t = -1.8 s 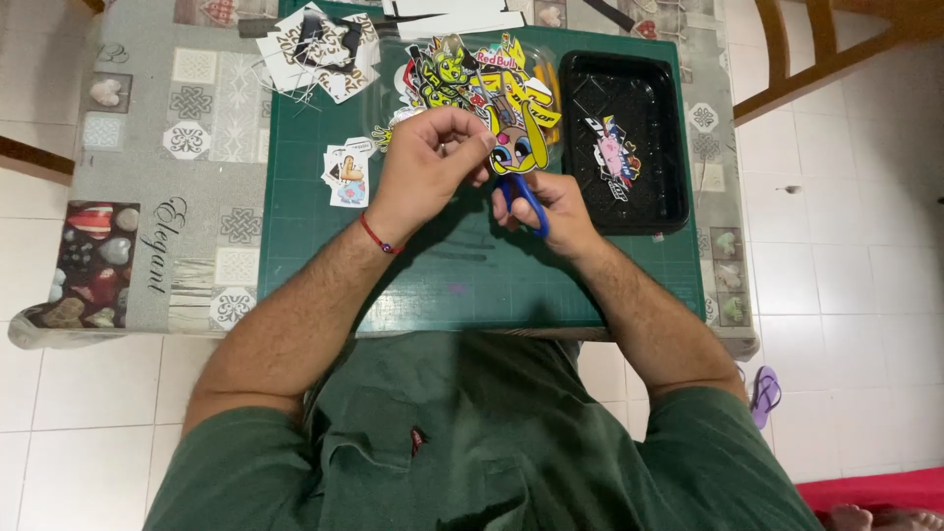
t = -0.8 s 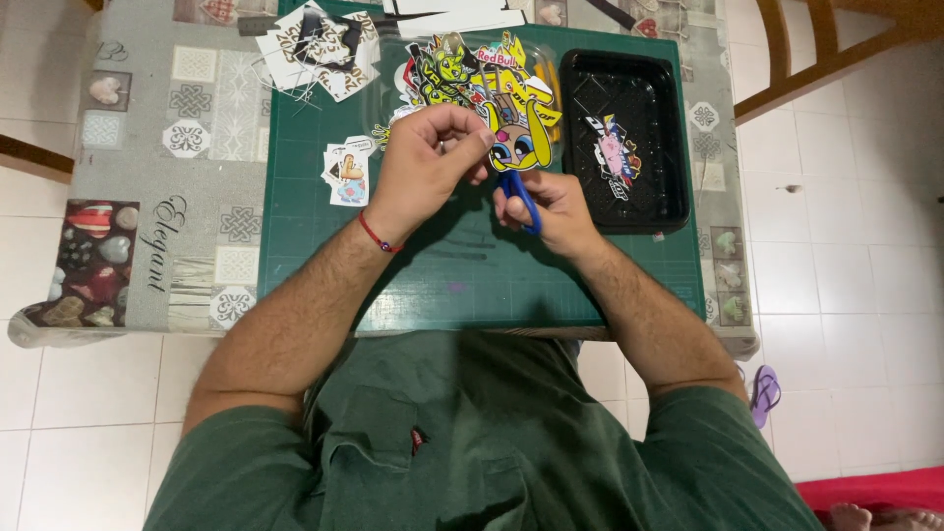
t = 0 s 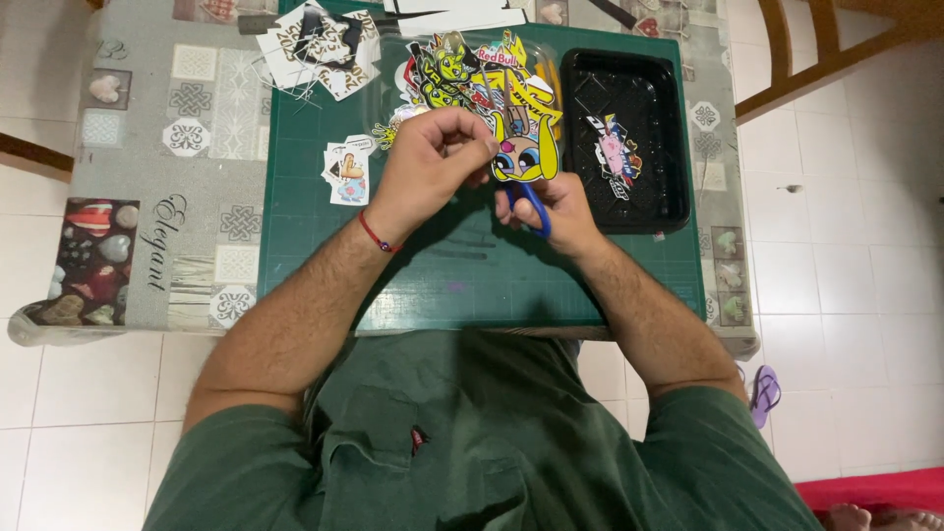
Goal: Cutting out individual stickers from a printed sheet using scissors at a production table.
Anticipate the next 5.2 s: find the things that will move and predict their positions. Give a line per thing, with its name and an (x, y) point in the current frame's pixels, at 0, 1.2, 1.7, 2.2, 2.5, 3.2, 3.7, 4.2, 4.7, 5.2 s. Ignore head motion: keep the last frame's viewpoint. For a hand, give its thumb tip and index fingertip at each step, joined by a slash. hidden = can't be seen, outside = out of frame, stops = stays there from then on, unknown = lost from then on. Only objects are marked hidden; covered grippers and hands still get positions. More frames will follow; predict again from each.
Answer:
left hand: (489, 146)/(493, 142) (493, 136)/(488, 145) (492, 134)/(488, 147) (491, 134)/(488, 142) (491, 139)/(489, 148) (490, 140)/(489, 146) (501, 144)/(499, 145) (497, 137)/(497, 123) stops
right hand: (514, 206)/(502, 209) (513, 209)/(501, 203) (513, 206)/(501, 201) (512, 206)/(500, 212) (512, 209)/(501, 207) (516, 209)/(504, 206) (519, 200)/(507, 204) (525, 196)/(509, 192) stops

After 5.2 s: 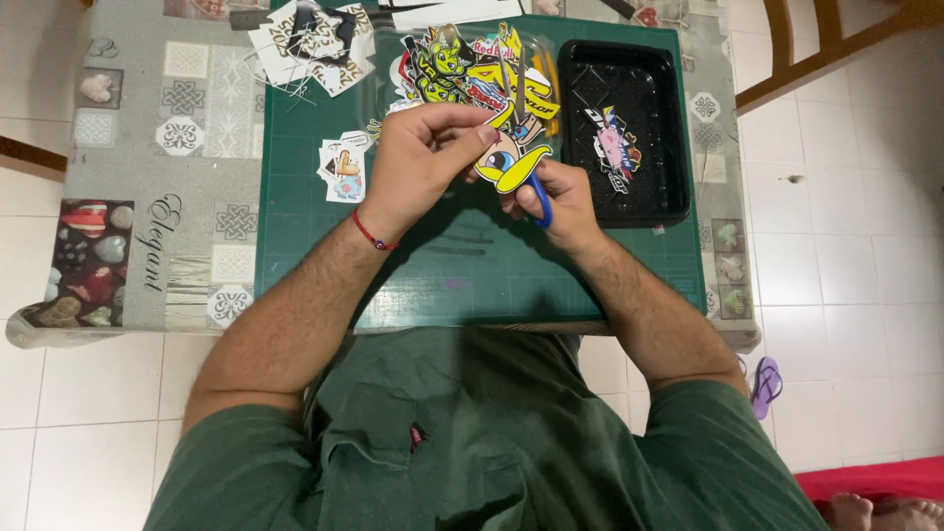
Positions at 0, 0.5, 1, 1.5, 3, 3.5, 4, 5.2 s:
yellow-haired cartoon girl sticker: (501, 149) (494, 143) (485, 136) (476, 129) (482, 115) (472, 104) (469, 93) (466, 94)
left hand: (491, 133)/(494, 113) (489, 127)/(489, 109) (478, 117)/(478, 100) (468, 108)/(465, 93) (485, 122)/(477, 116) (473, 105)/(467, 103) (467, 104)/(453, 84) (474, 108)/(474, 109)
right hand: (520, 190)/(506, 190) (521, 192)/(506, 194) (521, 191)/(503, 188) (517, 191)/(503, 196) (523, 189)/(506, 191) (520, 190)/(502, 153) stops

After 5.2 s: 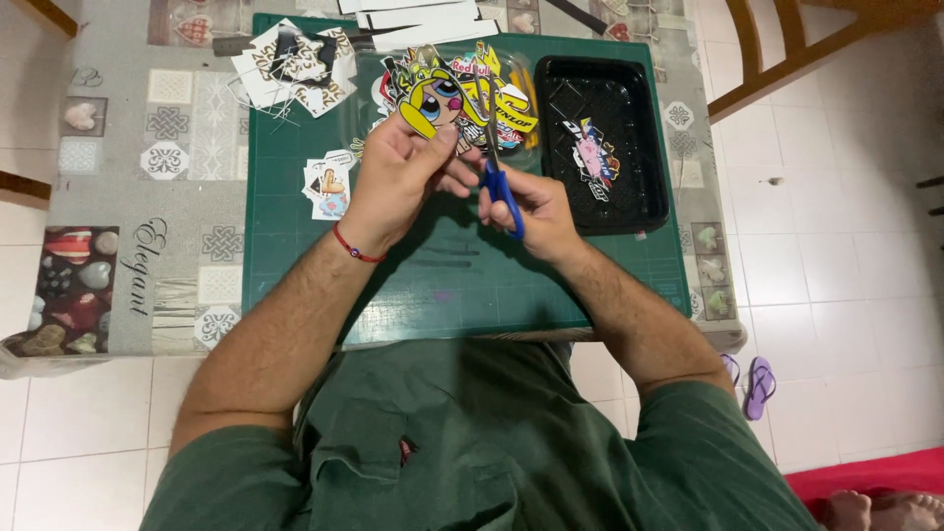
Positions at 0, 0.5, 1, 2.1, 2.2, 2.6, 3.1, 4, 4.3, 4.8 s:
yellow-haired cartoon girl sticker: (444, 112) (445, 108) (450, 115) (451, 111) (452, 113) (448, 113) (456, 113) (472, 108) (468, 105) (465, 100)
blue-handled scissors: (491, 155) (492, 158) (495, 161) (492, 161) (491, 162) (480, 167) (474, 172) (477, 170) stops
left hand: (452, 125)/(452, 126) (442, 123)/(447, 128) (453, 127)/(454, 137) (454, 127)/(457, 136) (452, 129)/(458, 133) (447, 123)/(447, 135) (444, 125)/(438, 113) (442, 126)/(432, 110) (441, 125)/(431, 114) (439, 126)/(429, 101)
right hand: (490, 207)/(480, 164) (488, 210)/(476, 164) (501, 218)/(473, 168) (495, 217)/(473, 170) (494, 218)/(472, 172) (487, 223)/(465, 179) (484, 226)/(461, 185) (487, 222)/(462, 183) stops

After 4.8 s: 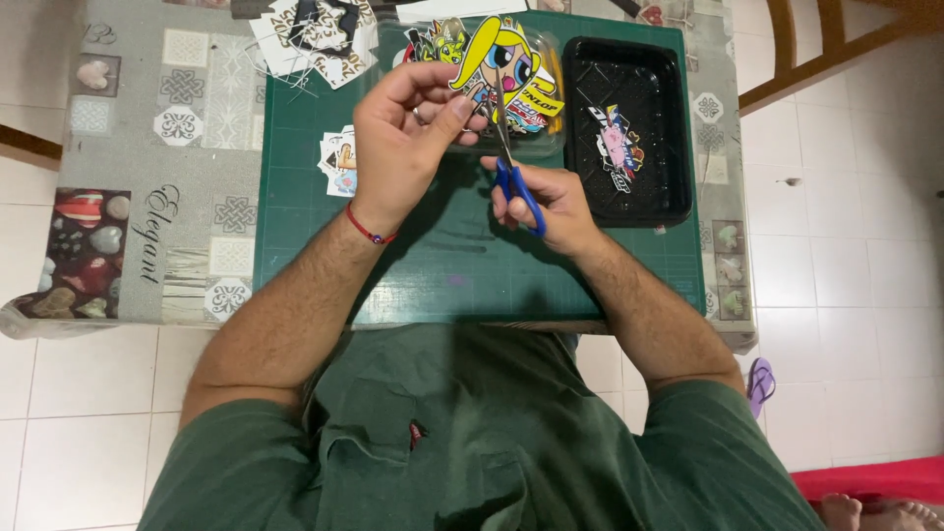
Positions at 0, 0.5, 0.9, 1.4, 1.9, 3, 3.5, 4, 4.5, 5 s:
yellow-haired cartoon girl sticker: (497, 77) (505, 86) (501, 84) (499, 78) (498, 81) (478, 95) (473, 94) (466, 95) (463, 101) (458, 110)
left hand: (468, 103)/(458, 75) (478, 114)/(469, 86) (474, 110)/(464, 86) (471, 107)/(461, 82) (473, 111)/(462, 80) (486, 125)/(461, 87) (489, 123)/(465, 90) (488, 121)/(469, 83) (475, 100)/(477, 101) (472, 108)/(457, 105)

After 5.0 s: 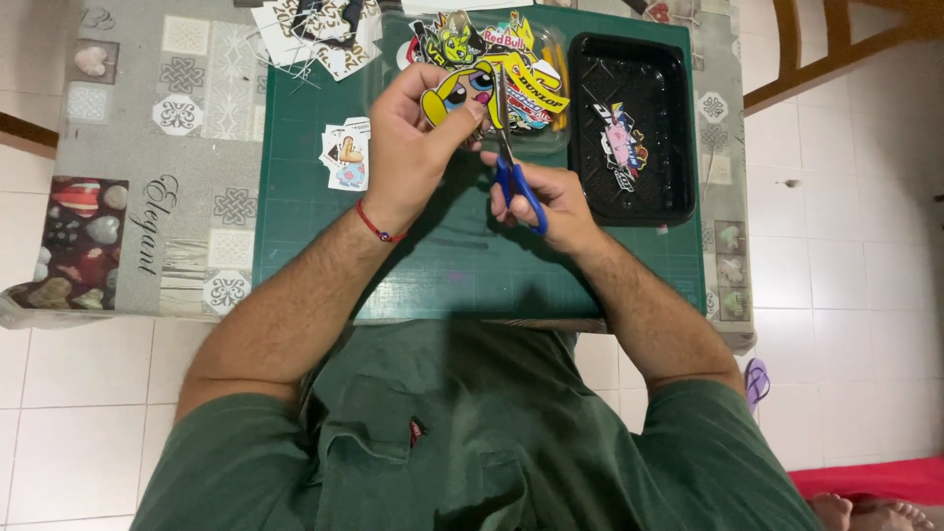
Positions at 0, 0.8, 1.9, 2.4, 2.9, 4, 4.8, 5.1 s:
left hand: (480, 103)/(464, 99) (483, 105)/(458, 83) (480, 102)/(449, 75) (479, 103)/(450, 77) (480, 102)/(448, 76) (479, 100)/(449, 74) (469, 88)/(476, 83) (471, 89)/(475, 83)
right hand: (513, 204)/(487, 159) (513, 204)/(487, 158) (506, 201)/(487, 157) (504, 200)/(487, 157) (499, 199)/(486, 156) stops

